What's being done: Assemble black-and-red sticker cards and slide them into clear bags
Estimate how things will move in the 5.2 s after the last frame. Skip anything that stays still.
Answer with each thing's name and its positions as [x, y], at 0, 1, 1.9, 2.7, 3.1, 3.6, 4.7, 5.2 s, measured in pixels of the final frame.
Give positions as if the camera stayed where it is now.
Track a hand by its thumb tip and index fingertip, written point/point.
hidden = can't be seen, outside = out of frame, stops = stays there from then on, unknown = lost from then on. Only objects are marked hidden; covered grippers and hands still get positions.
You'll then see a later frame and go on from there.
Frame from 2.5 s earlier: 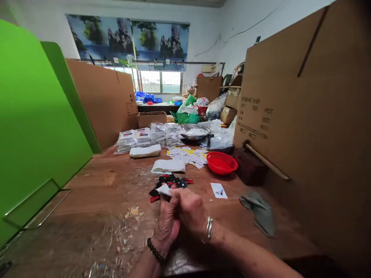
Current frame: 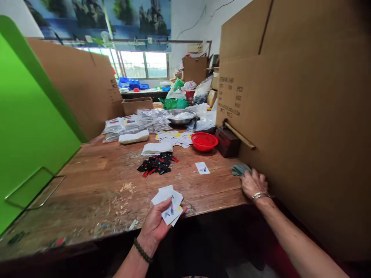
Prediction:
stack of white-and-yellow cards: [169, 204] [173, 210] [174, 208] [180, 205] [178, 207] [169, 209] [161, 208] [160, 206]
grey cloth: [242, 171] [246, 178] stops
white picture card: hidden [175, 190] [188, 174] stops
white picture card: hidden hidden [176, 188] [214, 167] [212, 171] stops
white card with yellow stripe: hidden hidden hidden hidden hidden [179, 200] [165, 193] [166, 191]
left hand: [172, 201]/[172, 192] [180, 207]/[177, 196] [182, 203]/[178, 194] [189, 201]/[184, 196] [188, 202]/[181, 195] [177, 203]/[171, 196] [167, 201]/[160, 192] [165, 200]/[159, 192]
right hand: [242, 176]/[241, 173] [177, 186]/[182, 191] [185, 171]/[185, 172] [215, 163]/[215, 162] [184, 195]/[187, 196] [178, 192]/[186, 194] [170, 189]/[174, 189] [171, 184]/[178, 188]

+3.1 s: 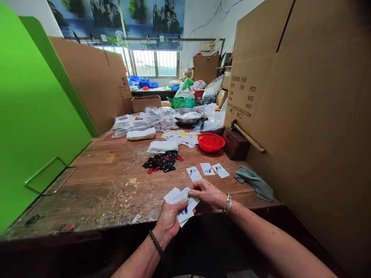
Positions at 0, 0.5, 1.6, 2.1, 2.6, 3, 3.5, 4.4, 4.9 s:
stack of white-and-yellow cards: [181, 205] [172, 206] [164, 204] [164, 202] [158, 200] [152, 202] [158, 206] [145, 211] [152, 208]
white card with yellow stripe: hidden [183, 198] [169, 190] [170, 187] [175, 181] [181, 178] [174, 180] stops
white card with yellow stripe: hidden hidden hidden hidden [167, 187] [161, 187] [168, 192] [165, 182] [158, 184]
white card with yellow stripe: hidden hidden hidden hidden hidden hidden hidden [151, 200] [160, 199]
left hand: [192, 201]/[185, 193] [180, 200]/[174, 193] [171, 197]/[164, 188] [168, 196]/[163, 188] [166, 195]/[160, 190] [159, 198]/[153, 192] [166, 200]/[161, 195] [152, 204]/[146, 199] [161, 202]/[155, 194]
right hand: [188, 193]/[190, 195] [182, 190]/[190, 193] [174, 186]/[178, 187] [176, 181]/[182, 186] [183, 173]/[185, 177] [186, 170]/[183, 169] [173, 185]/[176, 190] [170, 179]/[171, 185] [166, 181]/[167, 187]

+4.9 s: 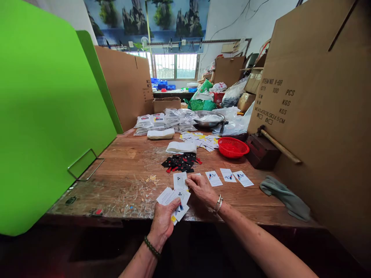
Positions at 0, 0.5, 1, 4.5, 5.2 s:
stack of white-and-yellow cards: [174, 203] [177, 203] [182, 206] hidden hidden
grey cloth: [285, 196] [273, 194] [265, 193] stops
handful of black-and-red stickers: hidden hidden hidden [139, 170] [190, 151]
white card with yellow stripe: [182, 196] [186, 197] [192, 200] [167, 182] [167, 182]
left hand: [184, 199]/[177, 191] [185, 199]/[180, 191] [191, 204]/[186, 198] unknown

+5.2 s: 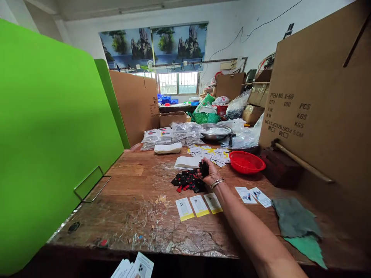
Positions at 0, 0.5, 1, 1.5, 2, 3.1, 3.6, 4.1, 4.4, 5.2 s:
stack of white-and-yellow cards: hidden [173, 234] [177, 231] [167, 234] [157, 236] [157, 214] [158, 204] [161, 200] [209, 224] [222, 230]
grey cloth: [294, 217] [294, 217] [294, 217] [294, 217] [294, 217] [294, 217] [294, 217] [294, 217] [296, 209] [322, 214]
handful of black-and-red stickers: [203, 168] [200, 175] hidden hidden hidden hidden hidden hidden hidden hidden
white picture card: [261, 197] [261, 197] [261, 197] [261, 197] [261, 197] [261, 197] [261, 197] [261, 197] [261, 197] [266, 191]
white card with yellow stripe: hidden hidden [184, 213] [177, 212] [172, 212] [171, 199] stops
right hand: [203, 157]/[201, 163] [196, 180]/[198, 167] [185, 216]/[191, 216] [184, 200]/[190, 205] [172, 205]/[175, 202] [191, 214]/[187, 205] [172, 220]/[172, 210] [232, 214]/[227, 199] [300, 230]/[290, 221] [249, 199]/[244, 193]

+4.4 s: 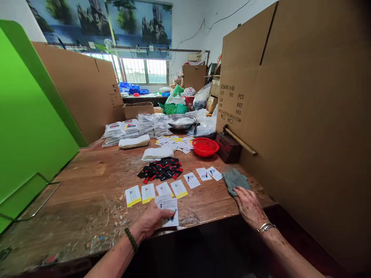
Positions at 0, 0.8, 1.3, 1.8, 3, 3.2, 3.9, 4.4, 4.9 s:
stack of white-and-yellow cards: [168, 211] [178, 213] [180, 209] [182, 210] [189, 215] [181, 217] [185, 215] [175, 218] [172, 220]
grey cloth: [235, 181] [249, 183] stops
white picture card: hidden hidden hidden [195, 202] [222, 194] stops
white card with yellow stripe: hidden hidden hidden hidden hidden [192, 206] [209, 198] [211, 201] [211, 201]
left hand: [175, 214]/[174, 202] [188, 213]/[184, 201] [190, 209]/[183, 195] [197, 209]/[189, 197] [200, 210]/[194, 202] [196, 214]/[190, 200] [195, 213]/[189, 200] [190, 218]/[184, 202] [183, 218]/[178, 204]
right hand: [237, 196]/[233, 191] [205, 180]/[202, 176] [208, 180]/[207, 176] [198, 197]/[200, 201] [195, 210]/[199, 205] [194, 206]/[198, 210] [213, 198]/[213, 195] [194, 202]/[199, 210] [198, 200]/[197, 199]

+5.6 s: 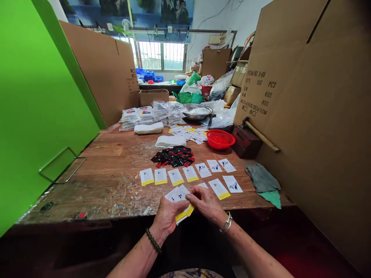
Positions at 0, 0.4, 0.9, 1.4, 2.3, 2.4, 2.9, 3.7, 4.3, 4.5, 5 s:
stack of white-and-yellow cards: [177, 204] [170, 204] [172, 201] [157, 204] [151, 208] [148, 210] [141, 210] [135, 210] [117, 211] [121, 213] [112, 217]
white card with yellow stripe: [184, 198] [194, 192] [188, 194] hidden hidden hidden hidden [186, 200] stops
white card with yellow stripe: hidden hidden hidden hidden [163, 201] [162, 202] [157, 200] [153, 201] [152, 205] [151, 211] [151, 211]
white card with yellow stripe: hidden hidden hidden hidden hidden hidden hidden hidden [135, 199] [140, 201] [147, 198]
left hand: [191, 203]/[187, 191] [183, 201]/[178, 192] [184, 201]/[180, 188] [169, 200]/[165, 191] [166, 204]/[163, 189] [163, 205]/[160, 188] [156, 202]/[154, 191] [151, 201]/[149, 190] [132, 201]/[129, 194] [137, 202]/[135, 194] [122, 207]/[119, 200]
right hand: [187, 195]/[190, 200] [197, 189]/[199, 196] [190, 191]/[190, 194] [183, 188]/[186, 196] [166, 194]/[171, 199] [166, 194]/[171, 200] [162, 193]/[167, 200] [155, 191]/[162, 195] [160, 194]/[160, 198] [153, 191]/[155, 195] [152, 194]/[155, 200]

